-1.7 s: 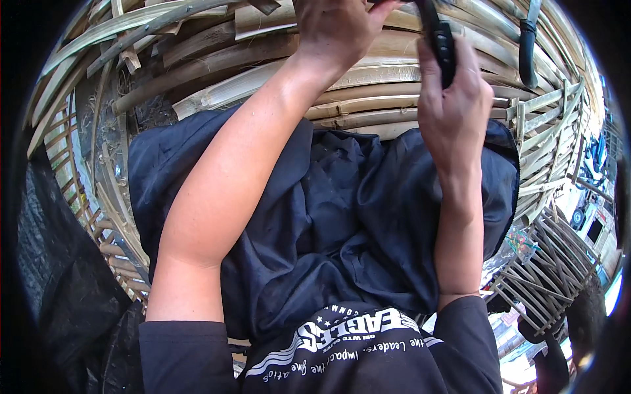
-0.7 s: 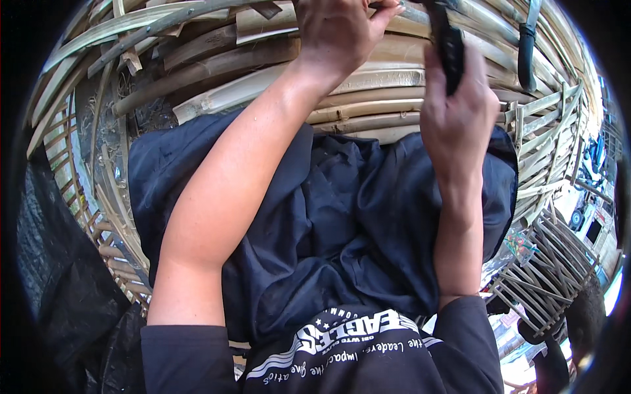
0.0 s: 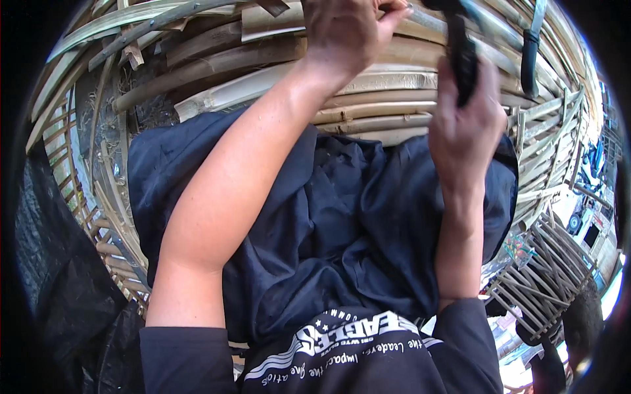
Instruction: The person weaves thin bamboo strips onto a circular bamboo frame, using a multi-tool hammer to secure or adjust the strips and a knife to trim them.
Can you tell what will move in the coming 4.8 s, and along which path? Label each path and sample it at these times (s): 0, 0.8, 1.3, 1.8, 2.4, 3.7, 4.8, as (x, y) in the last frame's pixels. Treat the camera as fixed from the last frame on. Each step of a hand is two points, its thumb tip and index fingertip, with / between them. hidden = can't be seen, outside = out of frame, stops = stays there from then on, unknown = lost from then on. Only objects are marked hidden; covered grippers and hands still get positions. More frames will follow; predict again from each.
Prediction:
black multi-tool hammer: (462, 57) (484, 48) (478, 51) (470, 55) (458, 52) (478, 62) (460, 55)
bamboo frame with cross slats: (217, 3) outside outside outside outside outside (210, 4)
right hand: (438, 58)/(460, 51) (456, 47)/(463, 58) (451, 48)/(457, 54) (442, 53)/(461, 52) (434, 54)/(454, 49) (448, 49)/(462, 54) (438, 56)/(455, 57)

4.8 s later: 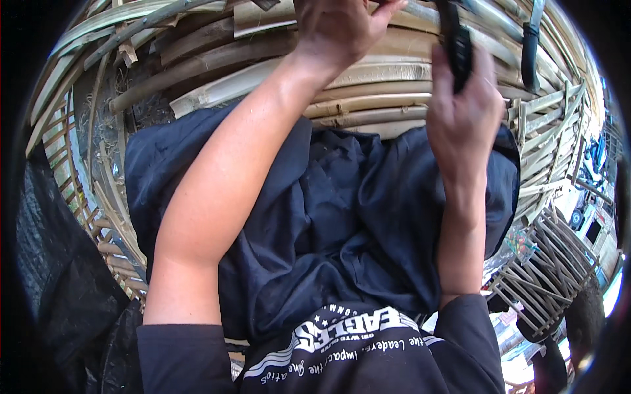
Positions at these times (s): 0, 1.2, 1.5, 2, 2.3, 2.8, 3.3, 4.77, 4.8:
black multi-tool hammer: (457, 47) (460, 55) (487, 55) (469, 45) (478, 45) (487, 49) (488, 45) (541, 36) (546, 37)
bamboo frame with cross slats: (202, 3) (185, 7) (155, 13) (168, 8) outside outside outside outside outside
left hand: outside/(399, 5) outside/(394, 4) outside/(400, 3) outside/(400, 6) (410, 4)/(399, 3) (384, 7)/outside outside (104, 38)/outside (99, 39)/outside
right hand: (435, 48)/(453, 49) (434, 50)/(457, 47) (448, 49)/(465, 47) (433, 44)/(459, 42) (452, 46)/(455, 59) (468, 41)/(462, 58) (462, 42)/(479, 49) (515, 7)/(515, 12) (524, 7)/(523, 11)

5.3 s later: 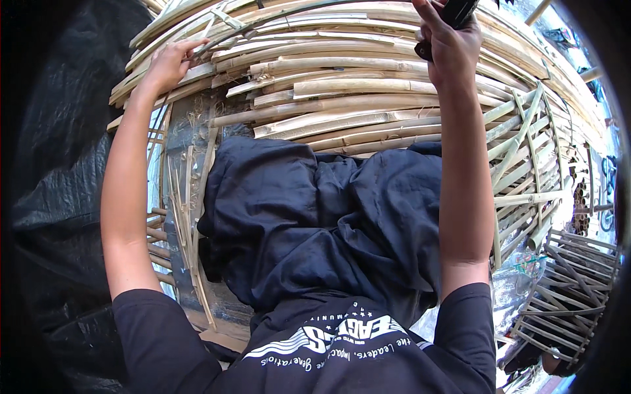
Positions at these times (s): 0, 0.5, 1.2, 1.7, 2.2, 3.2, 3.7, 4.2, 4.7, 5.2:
black multi-tool hammer: (455, 14) outside outside outside hidden (436, 83) (445, 91) (434, 103) (432, 87) (429, 81)
bamboo frame with cross slats: (291, 11) outside outside outside (94, 17) (281, 27) (325, 25) (334, 40) (331, 44) (395, 65)
left hand: (183, 62)/(207, 39) (157, 40)/(181, 18) (133, 9)/outside (83, 46)/(94, 29) unknown
right hand: outside/(431, 4) outside outside outside unknown

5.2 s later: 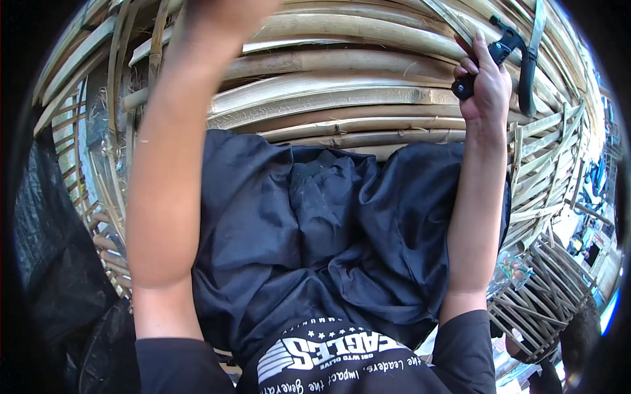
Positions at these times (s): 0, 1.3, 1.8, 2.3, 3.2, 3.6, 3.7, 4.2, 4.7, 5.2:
black multi-tool hammer: (493, 57) (492, 58) (489, 56) (492, 64) (488, 62) (487, 60) (487, 59) (511, 68) (484, 60) (458, 50)
bamboo frame with cross slats: (439, 10) outside (423, 2) (426, 8) (425, 6) (427, 7) (426, 7) outside outside outside
left hand: outside (388, 3)/outside outside outside outside outside outside outside stops
right hand: (477, 34)/(474, 43) (473, 34)/(470, 45) (472, 33)/(464, 42) (474, 40)/(469, 49) (473, 39)/(468, 50) (470, 38)/(466, 48) (470, 37)/(466, 48) (493, 52)/(500, 64) (450, 55)/(471, 47) (438, 50)/(454, 49)

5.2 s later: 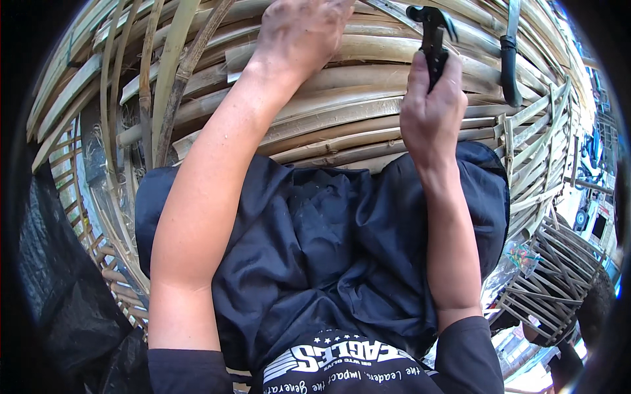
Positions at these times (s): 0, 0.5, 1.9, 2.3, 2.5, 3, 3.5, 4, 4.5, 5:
black multi-tool hammer: (434, 54) (483, 48) (454, 35) (452, 36) (460, 35) (433, 52) (431, 57) (426, 51) (451, 50) (424, 44)
bamboo frame with cross slats: (375, 3) (380, 4) (410, 23) (186, 14) (405, 18) outside outside outside outside outside
left hand: (345, 5)/outside (357, 10)/outside outside outside outside outside outside outside (335, 4)/outside (340, 2)/outside
right hand: (414, 58)/(430, 53) (439, 37)/(468, 42) (424, 26)/(446, 28) (423, 24)/(444, 28) (441, 23)/(459, 30) (417, 58)/(426, 53) (415, 63)/(428, 55) (411, 61)/(424, 53) (425, 56)/(449, 44) (415, 49)/(436, 47)

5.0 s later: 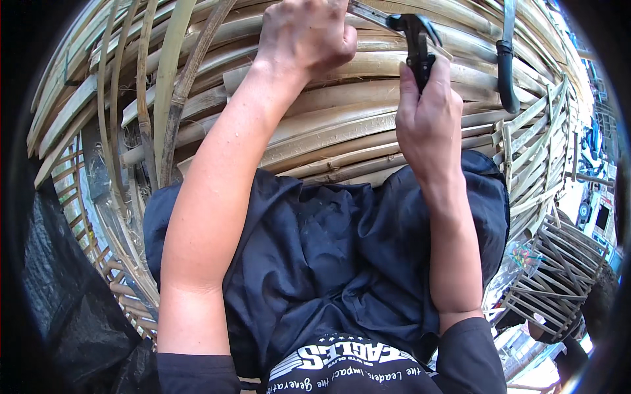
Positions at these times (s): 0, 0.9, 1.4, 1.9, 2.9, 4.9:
black multi-tool hammer: (420, 59) (446, 63) (446, 60) (460, 63) (432, 51) (527, 73)
bamboo frame with cross slats: (353, 8) (353, 9) (357, 9) (356, 9) (365, 13) (298, 0)
right hand: (411, 65)/(432, 61) (423, 59)/(437, 61) (414, 55)/(434, 63) (429, 60)/(450, 55) (420, 57)/(439, 60) (518, 76)/(500, 58)

